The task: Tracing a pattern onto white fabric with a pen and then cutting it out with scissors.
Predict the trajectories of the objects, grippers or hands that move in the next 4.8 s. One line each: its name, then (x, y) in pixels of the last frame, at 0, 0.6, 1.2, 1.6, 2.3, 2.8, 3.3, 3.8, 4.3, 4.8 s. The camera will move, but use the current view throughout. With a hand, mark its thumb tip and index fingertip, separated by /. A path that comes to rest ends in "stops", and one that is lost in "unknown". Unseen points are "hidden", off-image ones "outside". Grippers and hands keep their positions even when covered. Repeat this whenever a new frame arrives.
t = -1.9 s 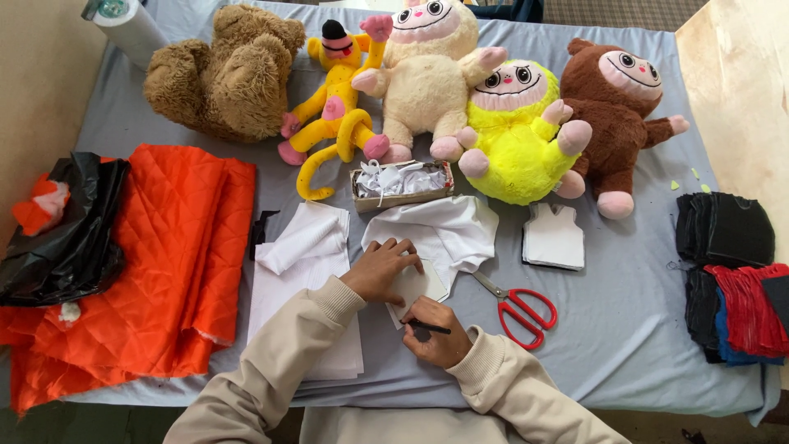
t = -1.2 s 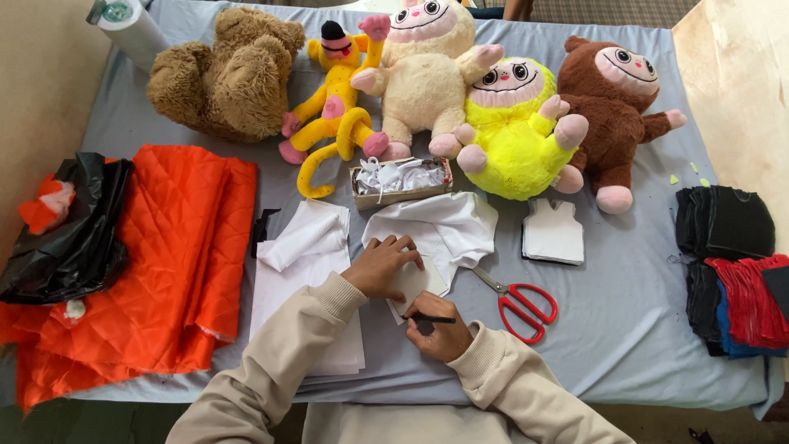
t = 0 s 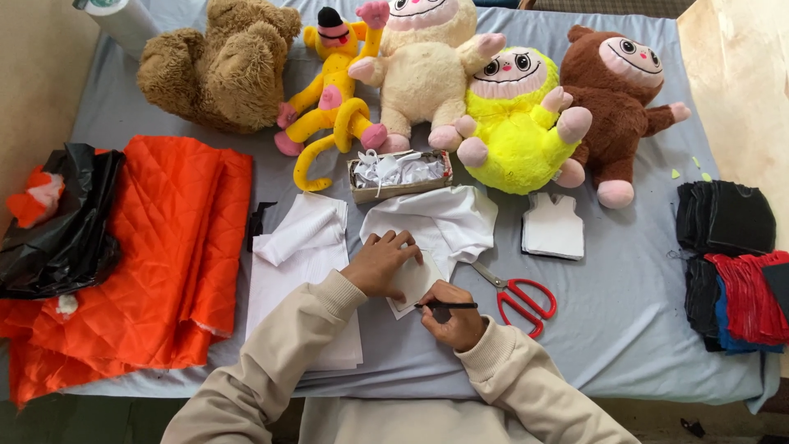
black pen: (446, 305) (447, 301) (464, 290) (472, 284) (472, 285) (474, 284) (484, 276) stops
vest-shaped cardboard template: (415, 280) (418, 275) (417, 270) (419, 270) (419, 268) (420, 267) (419, 267) (421, 265) (421, 259) (423, 245)
left hand: (403, 301)/(417, 262) (402, 308)/(419, 261) (402, 308)/(419, 263) (402, 307)/(419, 263) (402, 308)/(419, 262) (400, 314)/(420, 263) (399, 313)/(421, 263) (399, 313)/(421, 263) (402, 313)/(409, 265) (391, 310)/(402, 236)
right hand: (422, 308)/(421, 305) (425, 304)/(423, 300) (439, 292)/(439, 290) (446, 288)/(444, 287) (446, 289)/(445, 288) (448, 287)/(449, 287) (457, 280)/(459, 281) stops

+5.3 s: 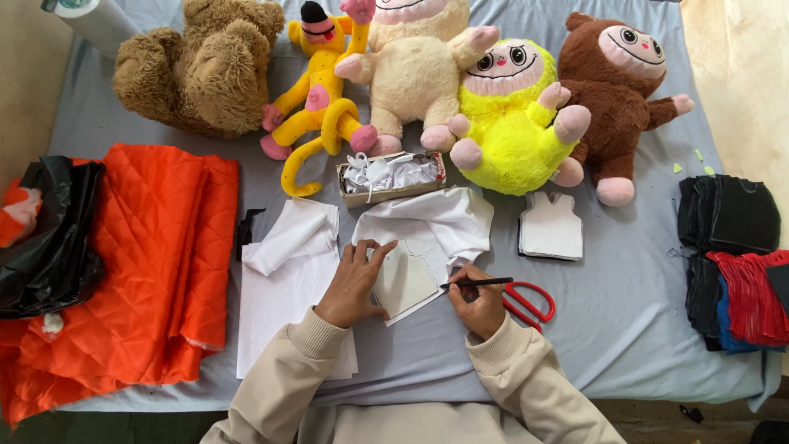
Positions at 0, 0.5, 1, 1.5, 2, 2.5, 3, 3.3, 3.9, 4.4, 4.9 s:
black pen: (477, 282) (477, 282) (479, 280) (493, 274) (515, 262) (524, 270) stops
vest-shaped cardboard template: (402, 282) (402, 283) (402, 281) (369, 272) (340, 287) stops
white fabric piece with traced outline: (425, 234) (425, 234) (425, 234) (425, 234) (425, 234) (425, 234) (423, 235) (429, 230) (433, 211) (441, 210) (434, 208)
red-handled scissors: (512, 295) (512, 295) (512, 295) (512, 295) (512, 295) (503, 294) (501, 315) (494, 312) (482, 315) (476, 314) (471, 303)
left hand: (385, 320)/(395, 241) (387, 317)/(393, 244) (396, 312)/(385, 235) (356, 284)/(344, 235) (338, 272)/(328, 262) (360, 251)/(353, 251) (394, 265)/(410, 257) (397, 263)/(420, 244) (430, 240)/(406, 188) (438, 258)/(408, 198) (429, 258)/(403, 201)
right hand: (450, 286)/(450, 285) (451, 285)/(451, 285) (451, 287)/(452, 287) (464, 276)/(460, 282) (524, 280)/(539, 272) (513, 318)/(521, 294) (515, 340)/(519, 317) (499, 335)/(509, 316) (489, 340)/(464, 343) (491, 331)/(446, 347) (477, 318)/(445, 336)

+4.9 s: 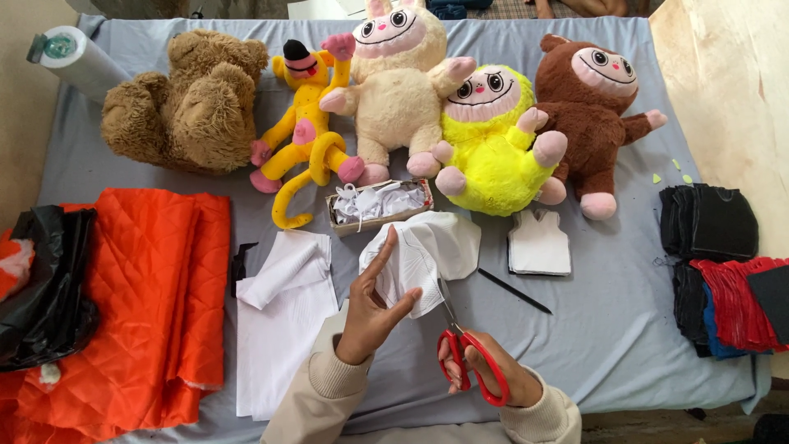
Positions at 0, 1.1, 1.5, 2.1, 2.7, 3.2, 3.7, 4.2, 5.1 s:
red-handled scissors: (460, 339) (453, 333) (456, 333) (455, 329) (452, 328) stops
left hand: (420, 289)/(392, 233) (414, 282)/(389, 227) (424, 286)/(387, 224) (423, 286)/(389, 225) (425, 298)/(397, 235) (427, 300)/(398, 237) (429, 300)/(400, 237) (432, 313)/(410, 244) (415, 286)/(406, 252)
right hand: (469, 345)/(441, 361) (455, 344)/(443, 358) (450, 335)/(444, 353) (455, 340)/(444, 356) (459, 340)/(438, 352) (454, 334)/(440, 352) (458, 335)/(437, 352) (463, 330)/(438, 348) (456, 341)/(448, 355)

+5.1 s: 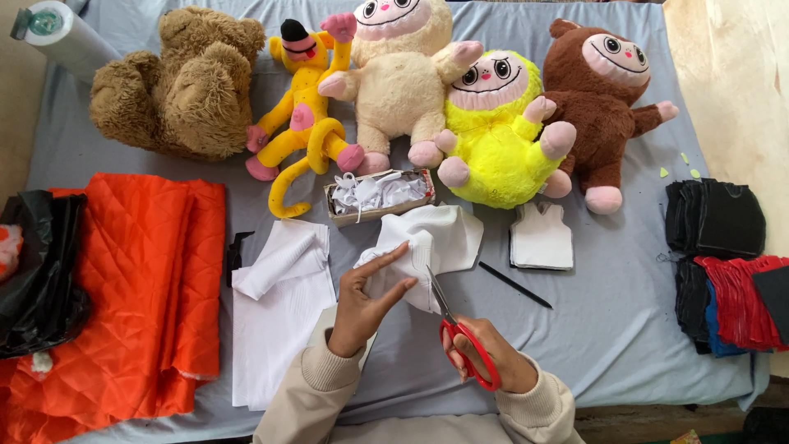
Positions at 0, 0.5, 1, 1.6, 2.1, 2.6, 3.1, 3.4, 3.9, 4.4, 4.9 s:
white fabric piece with traced outline: (419, 252) (420, 253) (419, 255) (424, 257) (423, 257) (423, 259) (424, 259) (423, 260) (424, 259) (422, 266) (426, 271)
left hand: (416, 282)/(407, 246) (421, 287)/(412, 248) (421, 290)/(413, 248) (429, 300)/(423, 254) (429, 292)/(413, 243) (434, 297)/(418, 248) (439, 299)/(416, 250) (440, 301)/(417, 253) (430, 293)/(419, 257) (416, 288)/(403, 250) (428, 312)/(418, 260)
right hand: (456, 338)/(448, 350) (459, 341)/(459, 355) (462, 341)/(459, 352) (460, 340)/(461, 352) (450, 335)/(447, 351) (451, 330)/(436, 346) (447, 326)/(437, 341) (445, 323)/(438, 343) (438, 321)/(437, 342) (456, 338)/(441, 353) (474, 341)/(466, 359)

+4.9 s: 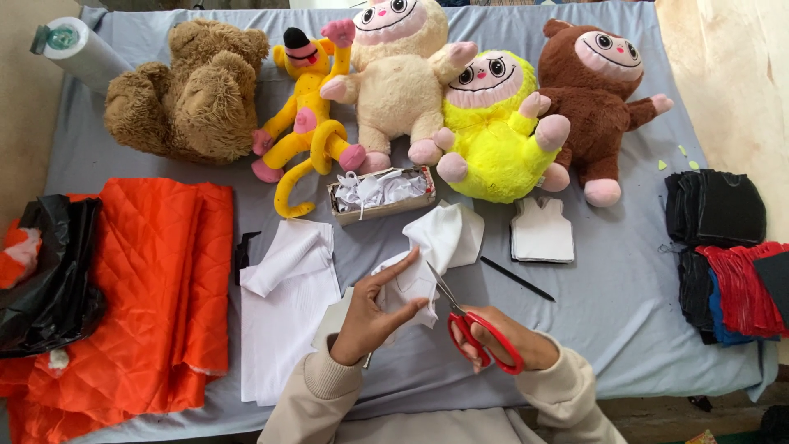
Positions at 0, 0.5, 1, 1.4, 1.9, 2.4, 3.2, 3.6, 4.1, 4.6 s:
left hand: (428, 300)/(418, 250) (427, 312)/(432, 259) (427, 315)/(432, 258) (431, 322)/(435, 258) (415, 288)/(418, 251) (426, 310)/(432, 264) (432, 321)/(440, 267) (433, 323)/(442, 269) (432, 320)/(435, 258) (421, 302)/(420, 247)
right hand: (473, 326)/(467, 347) (477, 334)/(490, 338) (481, 335)/(492, 337) (475, 335)/(486, 337) (475, 331)/(489, 338) (470, 336)/(483, 340) (466, 338)/(472, 339) (463, 335)/(474, 340) (460, 333)/(472, 340) (462, 312)/(465, 325)

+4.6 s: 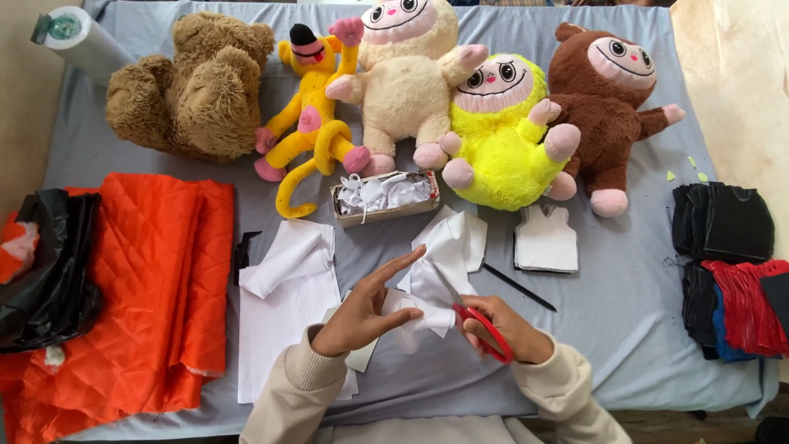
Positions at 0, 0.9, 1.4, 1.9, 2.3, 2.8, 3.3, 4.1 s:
red-handled scissors: (465, 312) (459, 284) (464, 280) (449, 289) (473, 275) (466, 270) (484, 273) (442, 320)
left hand: (423, 313)/(425, 256) (392, 278)/(400, 252) (418, 321)/(411, 289) (404, 297)/(400, 316) (388, 288)/(381, 259) (401, 301)/(424, 301) (426, 292)/(429, 281) (428, 273)/(412, 243)
right hand: (465, 323)/(467, 334) (417, 305)/(431, 297) (424, 299)/(439, 292) (416, 319)/(433, 307) (433, 293)/(447, 287) (428, 287)/(446, 281) (447, 284)/(456, 281) (444, 348)/(416, 332)

